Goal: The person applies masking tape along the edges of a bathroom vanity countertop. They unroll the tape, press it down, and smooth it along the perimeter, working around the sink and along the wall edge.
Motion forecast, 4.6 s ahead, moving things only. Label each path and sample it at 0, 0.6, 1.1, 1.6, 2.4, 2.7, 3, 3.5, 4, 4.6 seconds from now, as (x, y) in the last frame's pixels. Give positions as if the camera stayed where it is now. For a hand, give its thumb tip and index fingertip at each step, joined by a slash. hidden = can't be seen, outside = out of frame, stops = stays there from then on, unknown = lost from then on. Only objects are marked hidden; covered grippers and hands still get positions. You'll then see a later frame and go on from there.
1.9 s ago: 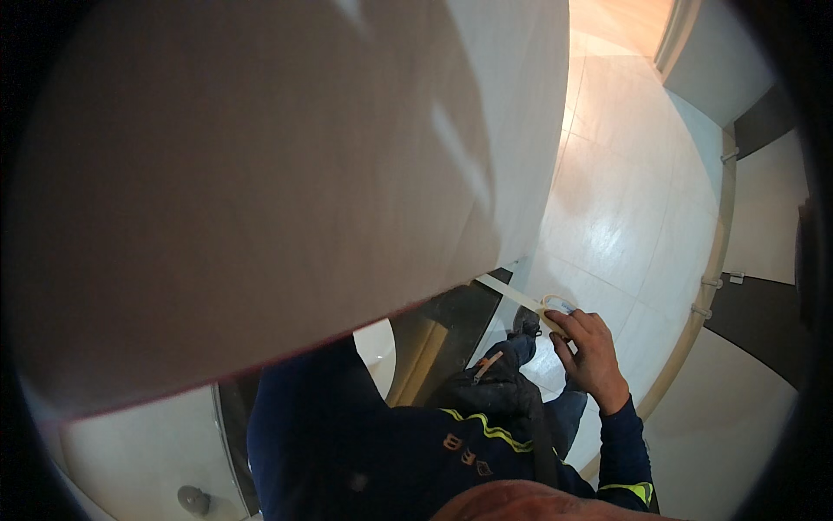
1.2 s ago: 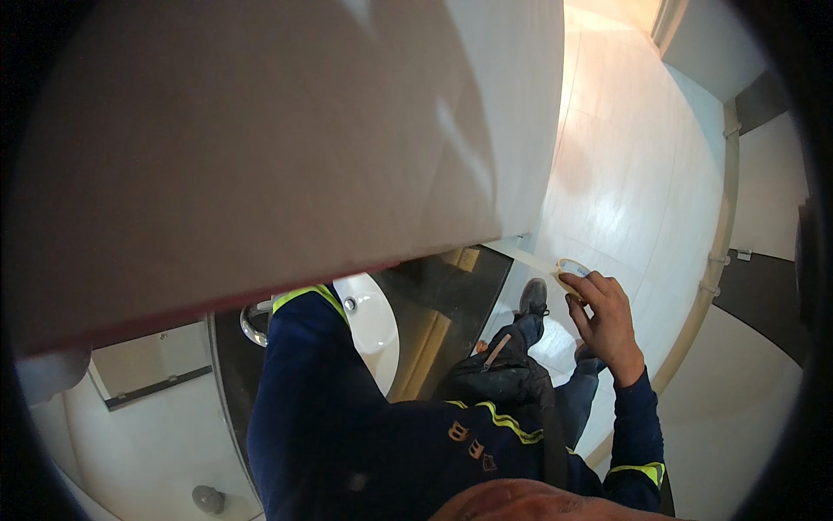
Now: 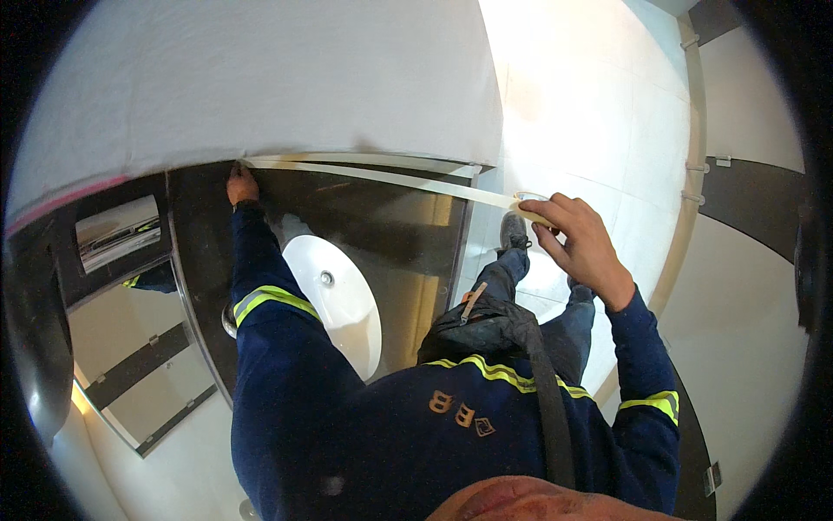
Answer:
roll of cream masking tape: (534, 208) (546, 200) (544, 195) (540, 198) (520, 189) (504, 175) (521, 195) (508, 191) (499, 182) (477, 179)
left hand: (251, 160)/(246, 157) (260, 170)/(256, 166) (258, 168)/(252, 157) (400, 180)/(374, 153) (480, 190)/(449, 163) (470, 184)/(454, 161) (457, 170)/(425, 168) (434, 169)/(421, 169) (433, 166)/(427, 170) (431, 166)/(420, 168)
right hand: (544, 227)/(529, 203) (548, 218)/(536, 193) (545, 211)/(534, 189) (537, 206)/(528, 187) (518, 193)/(507, 179) (512, 176)/(499, 175) (524, 201)/(510, 192) (516, 207)/(502, 193) (498, 183)/(483, 181) (481, 177)/(463, 174)

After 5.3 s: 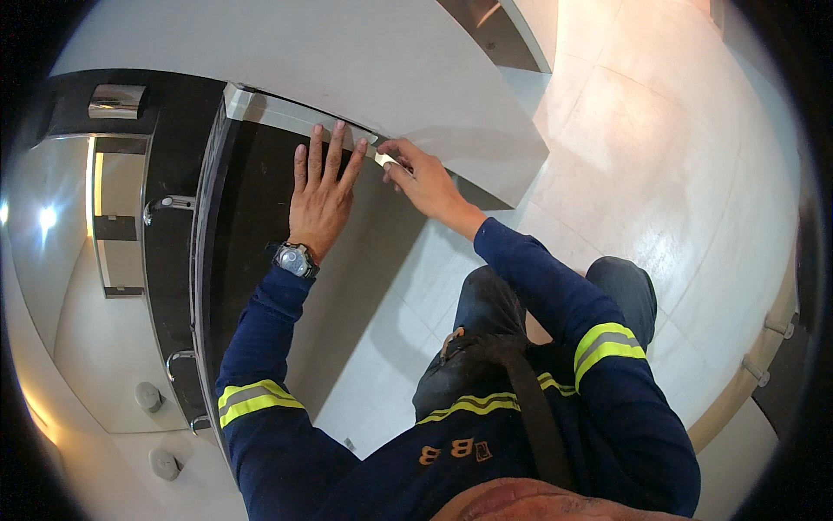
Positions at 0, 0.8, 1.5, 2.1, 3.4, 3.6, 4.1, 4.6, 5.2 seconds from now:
roll of cream masking tape: (392, 164) (385, 171) (522, 207) (34, 207) (239, 156) (227, 161) (239, 166) (259, 132) (269, 155)
left hand: (341, 184)/(367, 141) (343, 186)/(371, 146) (425, 238)/(416, 179) (48, 216)/(64, 181) (249, 103)/(249, 104) (248, 95)/(250, 95) (250, 93)/(251, 96) (247, 95)/(245, 95) (240, 92)/(238, 93)
right hand: (388, 167)/(381, 148) (374, 168)/(376, 165) (503, 211)/(502, 145) (22, 256)/(37, 154) (233, 183)/(246, 132) (221, 188)/(232, 140) (234, 192)/(242, 147) (251, 148)/(265, 115) (257, 173)/(275, 134)

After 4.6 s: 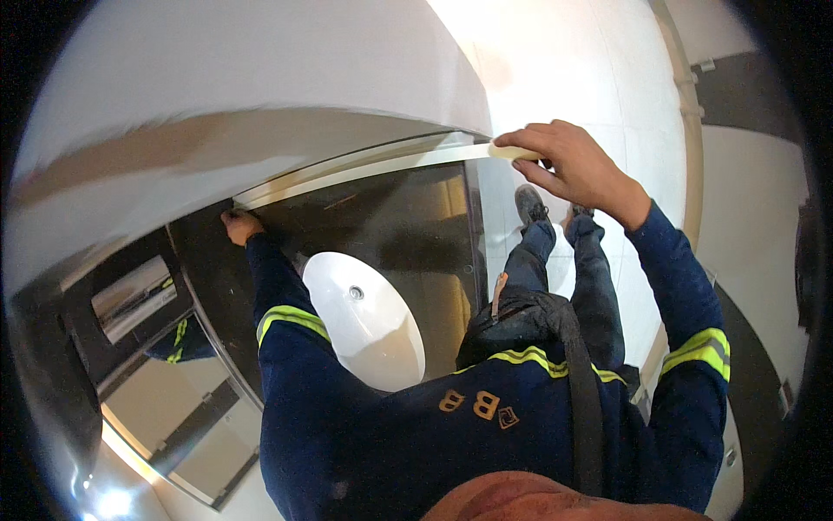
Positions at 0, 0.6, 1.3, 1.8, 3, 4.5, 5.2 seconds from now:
roll of cream masking tape: (515, 151) (530, 160) (526, 159) (505, 163) (506, 158) (469, 162) (458, 164)
left hand: (234, 205)/(228, 209) (226, 207)/(222, 210) (241, 215)/(229, 214) (461, 200)/(395, 167) (453, 153)/(405, 166) (422, 162)/(408, 182) (456, 190)/(450, 152)
right hand: (520, 161)/(503, 142) (531, 172)/(517, 149) (524, 171)/(509, 150) (517, 181)/(495, 156) (508, 160)/(491, 157) (473, 163)/(454, 160) (460, 164)/(443, 162)

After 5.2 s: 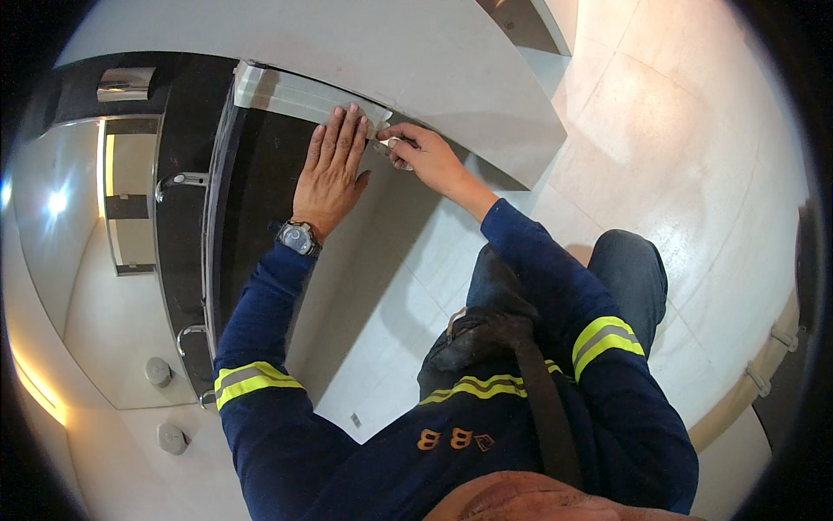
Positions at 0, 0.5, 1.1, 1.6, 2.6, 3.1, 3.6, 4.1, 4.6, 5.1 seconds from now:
roll of cream masking tape: (393, 147) (395, 139) (464, 207) (550, 206) (473, 355) hidden (104, 237) (130, 212) (91, 132) (62, 200)
left hand: (367, 171)/(368, 118) (346, 169)/(381, 125) (366, 165)/(377, 126) (396, 170)/(388, 128) (347, 99)/(300, 74) (316, 99)/(309, 88) (292, 75)/(289, 58) (266, 65)/(265, 56) (87, 164)/(100, 128) (64, 228)/(68, 184)
right hand: (389, 146)/(380, 134) (385, 137)/(382, 137) (443, 195)/(441, 189) (542, 190)/(531, 172) (457, 414)/(450, 195) unknown

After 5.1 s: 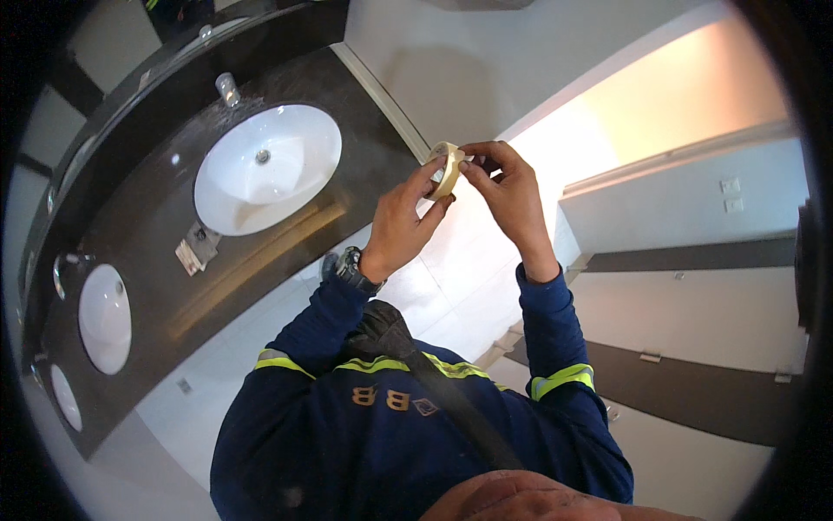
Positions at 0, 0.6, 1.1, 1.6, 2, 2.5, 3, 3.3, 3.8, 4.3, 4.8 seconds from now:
roll of cream masking tape: (442, 171) (358, 141) (371, 236) (434, 241) (454, 215) (458, 207) (454, 211) (455, 211) (460, 202) stops
left hand: (446, 202)/(440, 158) (366, 153)/(347, 119) (376, 237)/(374, 216) (438, 243)/(431, 226) (460, 215)/(450, 201) (462, 205)/(455, 189) (459, 208)/(452, 193) (459, 208)/(453, 195) (456, 204)/(460, 191) stops
right hand: (463, 165)/(466, 152) (353, 97)/(361, 94) (348, 20)/(348, 14) (337, 24)/(325, 22) (341, 20)/(337, 22) stops

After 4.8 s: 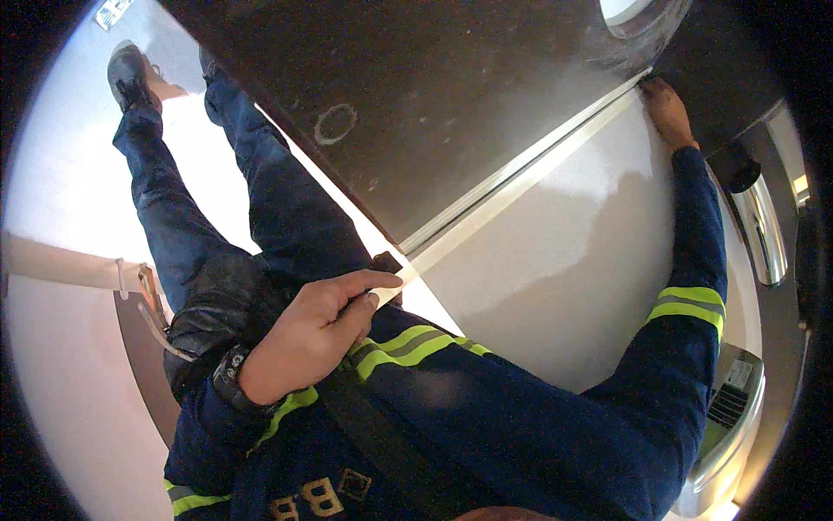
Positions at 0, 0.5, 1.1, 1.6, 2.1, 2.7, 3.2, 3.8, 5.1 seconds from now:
roll of cream masking tape: (376, 297) (375, 296) (371, 298) (369, 295) (370, 295) (370, 294) (372, 292) (378, 292) (406, 268)
left hand: (372, 302)/(394, 288) (369, 299)/(397, 282) (367, 302)/(389, 287) (362, 301)/(387, 282) (365, 299)/(385, 284) (367, 303)/(384, 286) (367, 301)/(386, 283) (369, 300)/(393, 277) (411, 281)/(420, 255)
right hand: (652, 94)/(642, 80) (652, 91)/(641, 78) (650, 88)/(644, 80) (648, 92)/(639, 79) (647, 89)/(638, 77) (647, 89)/(639, 75) (652, 91)/(639, 80) (630, 100)/(621, 86) (478, 271)/(464, 240)

